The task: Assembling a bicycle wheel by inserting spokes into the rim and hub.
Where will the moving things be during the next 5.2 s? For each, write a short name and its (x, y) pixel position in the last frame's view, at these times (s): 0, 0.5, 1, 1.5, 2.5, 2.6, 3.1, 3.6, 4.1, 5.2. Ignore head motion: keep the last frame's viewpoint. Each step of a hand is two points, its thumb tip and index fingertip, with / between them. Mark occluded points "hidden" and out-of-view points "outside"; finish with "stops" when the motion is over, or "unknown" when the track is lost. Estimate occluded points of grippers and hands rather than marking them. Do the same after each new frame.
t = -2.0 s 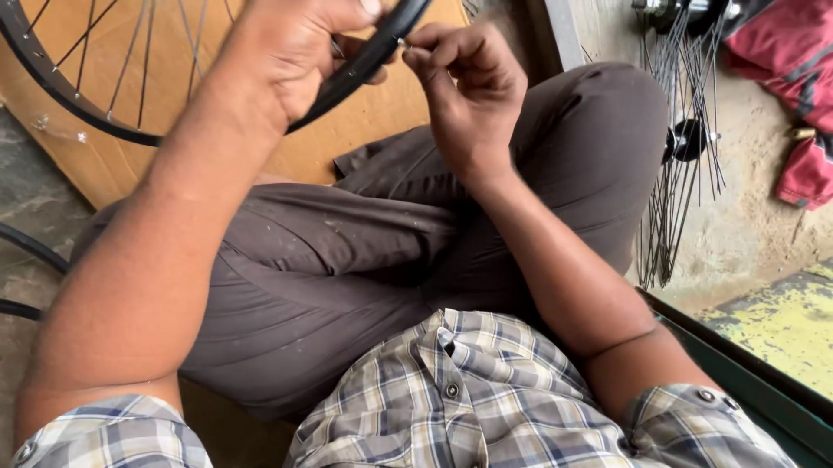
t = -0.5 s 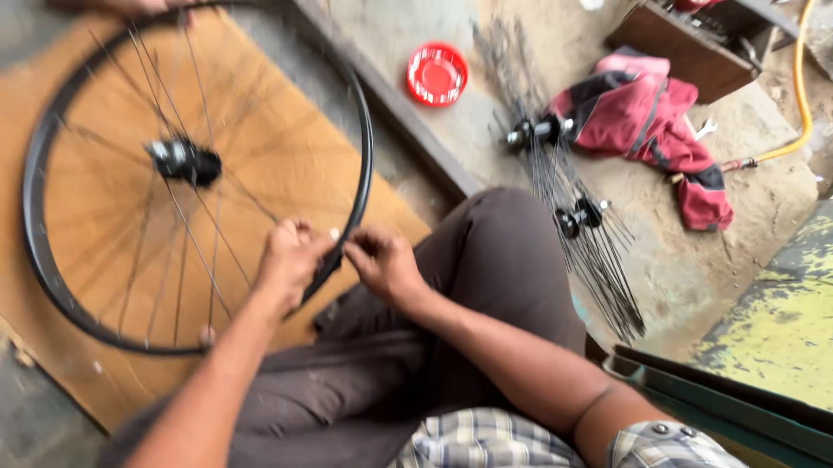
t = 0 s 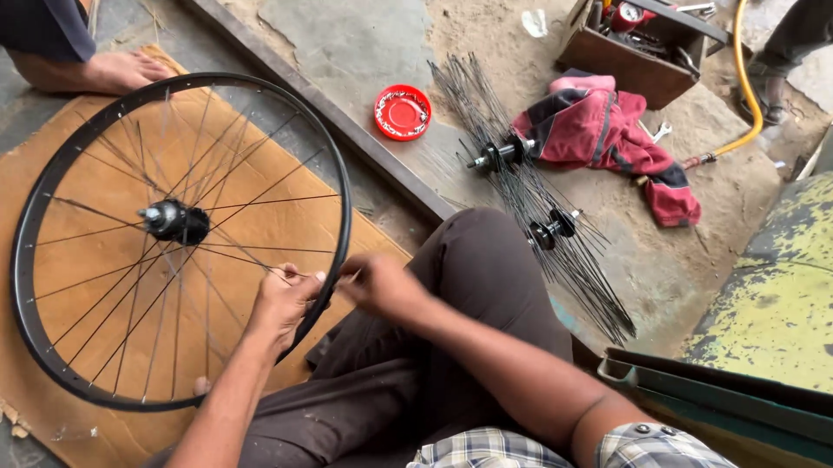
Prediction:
black spoked bicycle wheel: (182, 234) (195, 230) (191, 225) (199, 239) (178, 241) (178, 242) (179, 245) (176, 246) (178, 244) (177, 232)
right hand: (350, 281)/(348, 267) (432, 114)/(429, 115) unknown

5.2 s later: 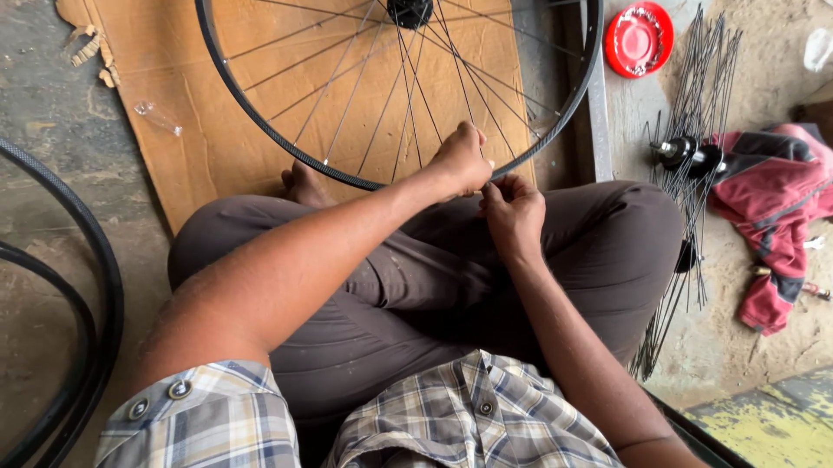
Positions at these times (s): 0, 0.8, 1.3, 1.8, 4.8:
black spoked bicycle wheel: (404, 20) (420, 13) (413, 6) (434, 22) (408, 59)
left hand: (484, 167)/(476, 144) (497, 163)/(477, 141) (426, 166)/(406, 169) (396, 74)/(397, 72) (508, 150)/(502, 138)
right hand: (486, 182)/(487, 185) (559, 173)/(566, 161) (516, 174)/(524, 165) (516, 71)/(522, 46) unknown

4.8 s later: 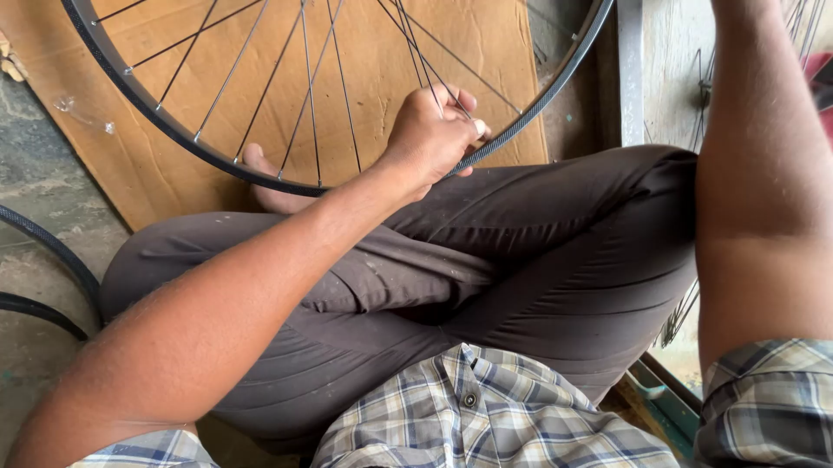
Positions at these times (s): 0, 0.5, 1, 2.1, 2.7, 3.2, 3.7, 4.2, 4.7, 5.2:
black spoked bicycle wheel: (332, 32) (334, 34) (333, 17) outside outside outside outside outside outside outside
small silver spoke nipple: hidden hidden (505, 143) (482, 147) hidden hidden hidden hidden hidden hidden
left hand: (481, 124)/(473, 107) (484, 126)/(477, 111) (481, 114)/(476, 98) (485, 121)/(462, 98) (472, 128)/(450, 105) (475, 129)/(453, 109) (452, 143)/(423, 123) (457, 135)/(454, 148) (485, 104)/(480, 115) (486, 107)/(479, 122)

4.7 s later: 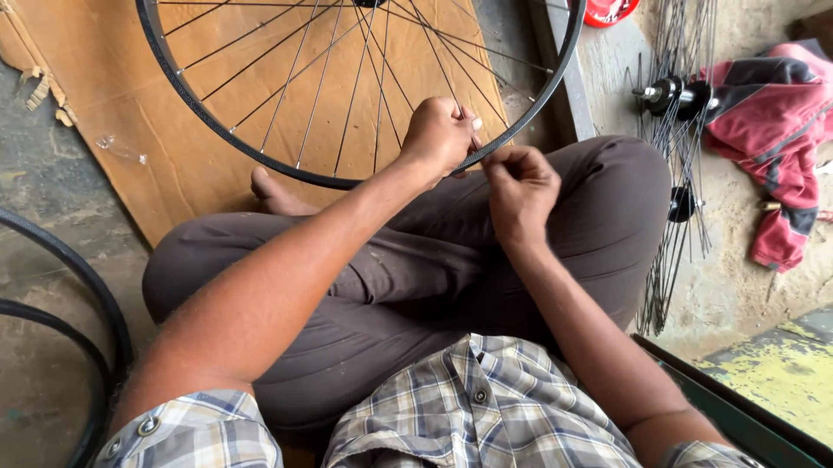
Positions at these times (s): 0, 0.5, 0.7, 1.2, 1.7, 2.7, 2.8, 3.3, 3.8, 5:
black spoked bicycle wheel: (364, 20) (366, 13) (367, 11) outside outside (349, 39) (342, 35) (365, 16) (354, 41) (348, 36)
left hand: (481, 118)/(476, 127) (481, 121)/(475, 133) (482, 128)/(474, 129) (483, 138)/(460, 117) (472, 143)/(450, 121) (426, 183)/(408, 171) (399, 184)/(377, 186) (404, 121)/(410, 107) (395, 105)/(385, 124) (381, 95)/(386, 94)
right hand: (491, 159)/(492, 158) (483, 157)/(489, 158) (481, 155)/(497, 151) (476, 163)/(480, 170) (471, 169)/(472, 169) (481, 184)/(493, 141) (461, 184)/(468, 159) (400, 215)/(401, 180) (425, 95)/(438, 93) (422, 16)/(438, 22)

